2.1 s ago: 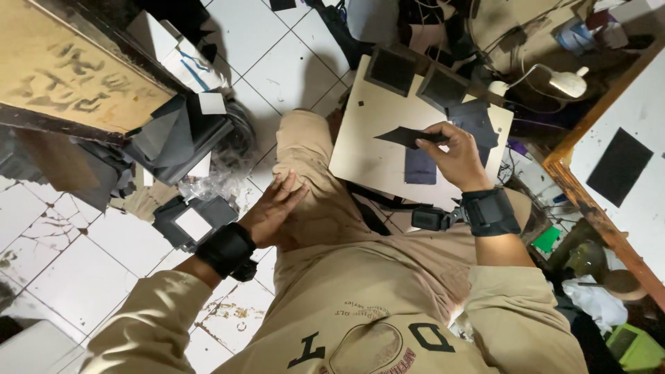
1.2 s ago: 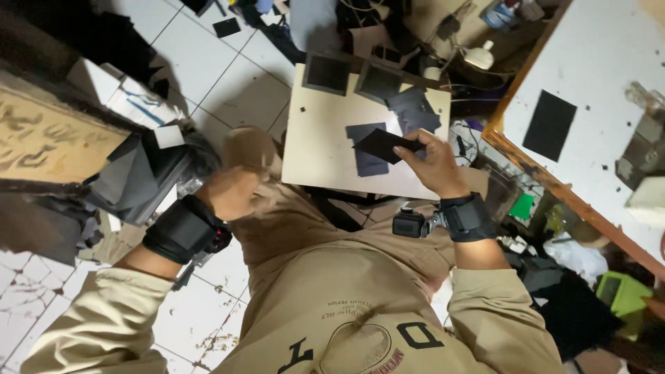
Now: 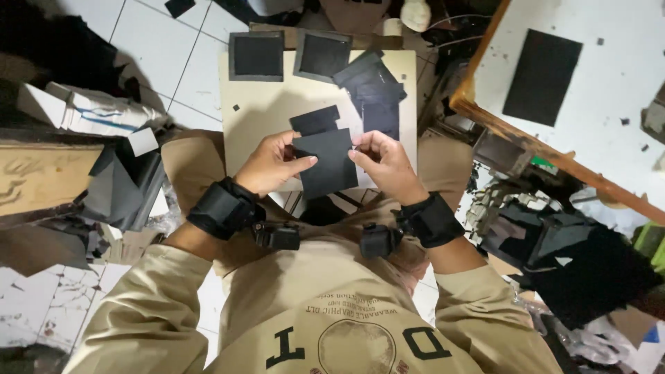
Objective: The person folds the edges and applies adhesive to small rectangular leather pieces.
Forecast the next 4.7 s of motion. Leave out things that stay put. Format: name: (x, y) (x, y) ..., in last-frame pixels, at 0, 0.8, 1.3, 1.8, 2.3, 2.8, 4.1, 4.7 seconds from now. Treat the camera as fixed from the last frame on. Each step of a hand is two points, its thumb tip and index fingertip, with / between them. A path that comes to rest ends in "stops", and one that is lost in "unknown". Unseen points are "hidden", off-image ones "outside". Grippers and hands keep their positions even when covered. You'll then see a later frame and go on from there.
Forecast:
left hand: (315, 159)/(314, 151) (303, 153)/(300, 157) (302, 145)/(297, 156) stops
right hand: (352, 154)/(352, 146) (348, 150)/(351, 151) (346, 146)/(351, 134) (348, 148)/(349, 139) (347, 146)/(345, 136) (348, 148)/(344, 133) (346, 149)/(342, 132) (346, 146)/(340, 129)

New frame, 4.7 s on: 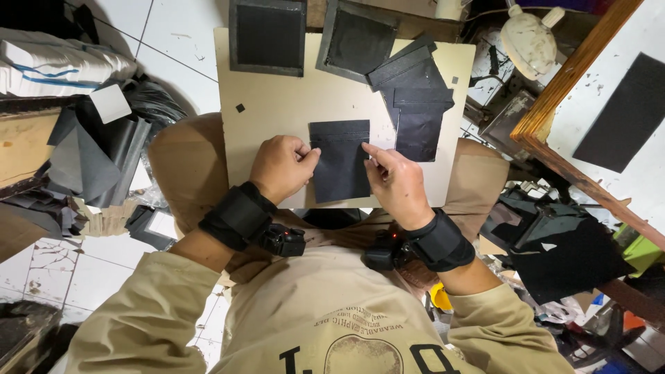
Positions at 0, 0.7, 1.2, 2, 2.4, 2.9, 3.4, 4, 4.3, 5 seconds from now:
black rectangular leather panel: (341, 170) (343, 162) (343, 164) (344, 165) (342, 167) (339, 157) (338, 160) (330, 165) (340, 186) (364, 189)
notched black leather pocket piece: (340, 129) (346, 124) (344, 125) (344, 128) (343, 130) (340, 121) (337, 126) (334, 127) (345, 145) (376, 142)
left hand: (318, 150)/(309, 168) (319, 170)/(314, 155) (317, 169)/(316, 148) (320, 179)/(321, 138) (318, 156)/(317, 150) (319, 166)/(310, 158) (317, 181)/(310, 162) (324, 143)/(296, 110) (333, 164)/(335, 147) (332, 153)/(337, 143)
right hand: (367, 163)/(364, 143) (372, 172)/(364, 152) (369, 172)/(362, 153) (374, 170)/(366, 157) (375, 167)/(364, 149) (359, 176)/(359, 137) (350, 178)/(361, 128) (359, 193)/(373, 147) (366, 179)/(376, 150) (401, 169)/(398, 168)

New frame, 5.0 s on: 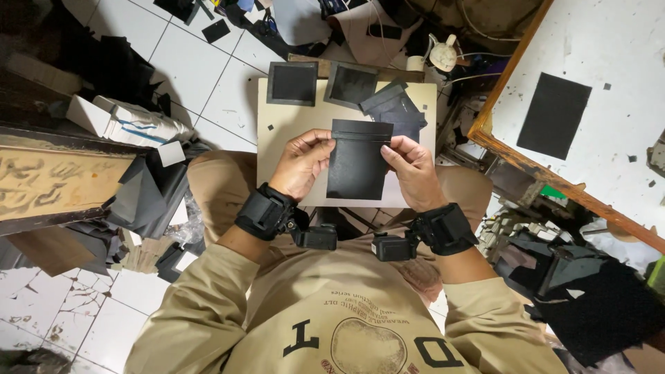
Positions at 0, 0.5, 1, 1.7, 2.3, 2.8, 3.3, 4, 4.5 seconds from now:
black rectangular leather panel: (359, 169) (351, 173) (350, 174) (344, 170) (347, 160) (344, 159) (344, 161) (343, 157) (350, 161)
notched black leather pocket piece: (362, 130) (351, 135) (347, 137) (341, 133) stops
left hand: (331, 144)/(334, 137) (346, 153)/(345, 135) (343, 155)/(341, 140) (323, 151)/(324, 144) (318, 173)/(315, 162) (319, 175)/(324, 152) (323, 177)/(324, 155) (324, 176)/(329, 163) (322, 176)/(330, 159)
right hand: (384, 149)/(381, 150) (375, 152)/(369, 146) (369, 149)/(367, 150) (366, 147)/(362, 146) (362, 154)/(361, 139) (361, 158)/(351, 148) (367, 157)/(352, 146) (341, 168)/(339, 114) (356, 184)/(363, 118)

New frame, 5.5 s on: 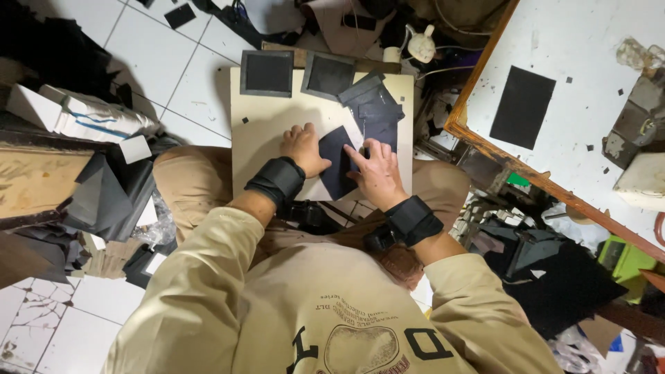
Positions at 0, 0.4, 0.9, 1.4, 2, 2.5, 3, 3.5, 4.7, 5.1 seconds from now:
black rectangular leather panel: (339, 168) (353, 168) (362, 165) (361, 162) (379, 159) (541, 106) (513, 112) stops
notched black leather pocket piece: (334, 140) (353, 137) (364, 125) (363, 124) (386, 121) (562, 67) (524, 77) stops
black rectangular leather panel: (267, 73) (267, 73) (267, 73) (267, 73) (267, 73) (267, 73) (267, 73) (257, 83) (262, 79) (337, 139)
notched black leather pocket piece: (380, 125) (380, 125) (380, 125) (380, 125) (380, 125) (380, 125) (380, 125) (369, 145) (325, 165) (322, 170)
left hand: (326, 162)/(311, 133) (332, 146)/(325, 118) (326, 138)/(327, 132) (323, 139)/(325, 132) (335, 138)/(337, 130) (340, 135)/(338, 117) (291, 100)/(276, 89) (279, 106)/(280, 98) (277, 92)/(279, 86) (323, 136)/(324, 116)
right hand: (352, 176)/(346, 147) (359, 151)/(358, 139) (380, 138)/(370, 132) (380, 138)/(379, 137) (381, 144)/(379, 129) (556, 99)/(587, 86) (397, 155)/(402, 143) (372, 163)/(375, 122) (345, 150)/(343, 128) (358, 144)/(364, 141)

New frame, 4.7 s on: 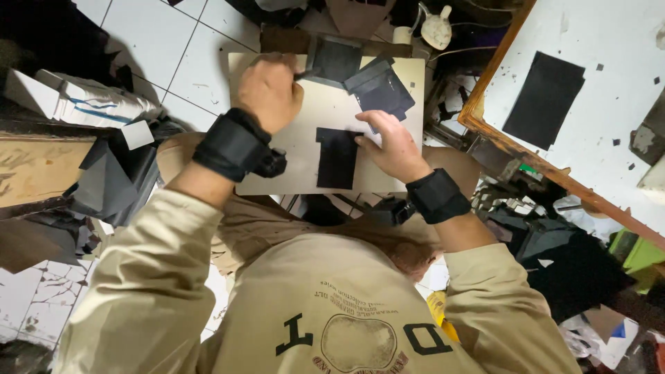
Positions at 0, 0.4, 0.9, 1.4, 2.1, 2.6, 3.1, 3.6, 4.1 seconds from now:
black rectangular leather panel: (272, 69) (353, 132) (398, 137) (410, 146) (359, 139) (347, 129) (339, 126) (342, 123) (344, 122)
notched black leather pocket piece: (338, 158) (335, 164) (343, 162) (342, 155) (344, 121) stops
left hand: (287, 82)/(290, 75) (336, 129)/(337, 107) (338, 154)/(338, 125) (332, 142)/(326, 123) (331, 144)/(326, 151) stops
right hand: (358, 142)/(357, 119) (372, 136)/(378, 133) (420, 134)/(426, 134) (422, 141)/(426, 138) (374, 146)/(375, 143) (369, 144)/(374, 137) (369, 144)/(373, 140) (369, 142)/(371, 138) (369, 142)/(370, 135)

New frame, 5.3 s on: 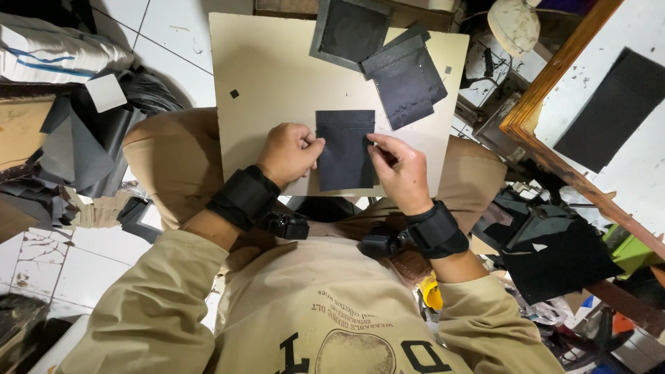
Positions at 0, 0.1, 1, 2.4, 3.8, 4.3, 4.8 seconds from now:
black rectangular leather panel: (346, 160) (346, 160) (345, 160) (343, 157) (339, 165) (348, 176) (355, 179)
notched black leather pocket piece: (345, 119) (345, 119) (345, 119) (343, 120) (343, 120) (356, 126) (359, 128)
left hand: (323, 141)/(315, 155) (323, 140)/(316, 154) (323, 141)/(315, 155) (328, 168)/(325, 131) (328, 149)/(333, 134) (333, 157)/(338, 144) (319, 151)/(322, 141)
right hand: (371, 149)/(370, 134) (370, 149)/(370, 134) (369, 151)/(367, 135) (359, 168)/(361, 138) (377, 154)/(379, 135) (383, 157)/(379, 153) (391, 154)/(389, 148)

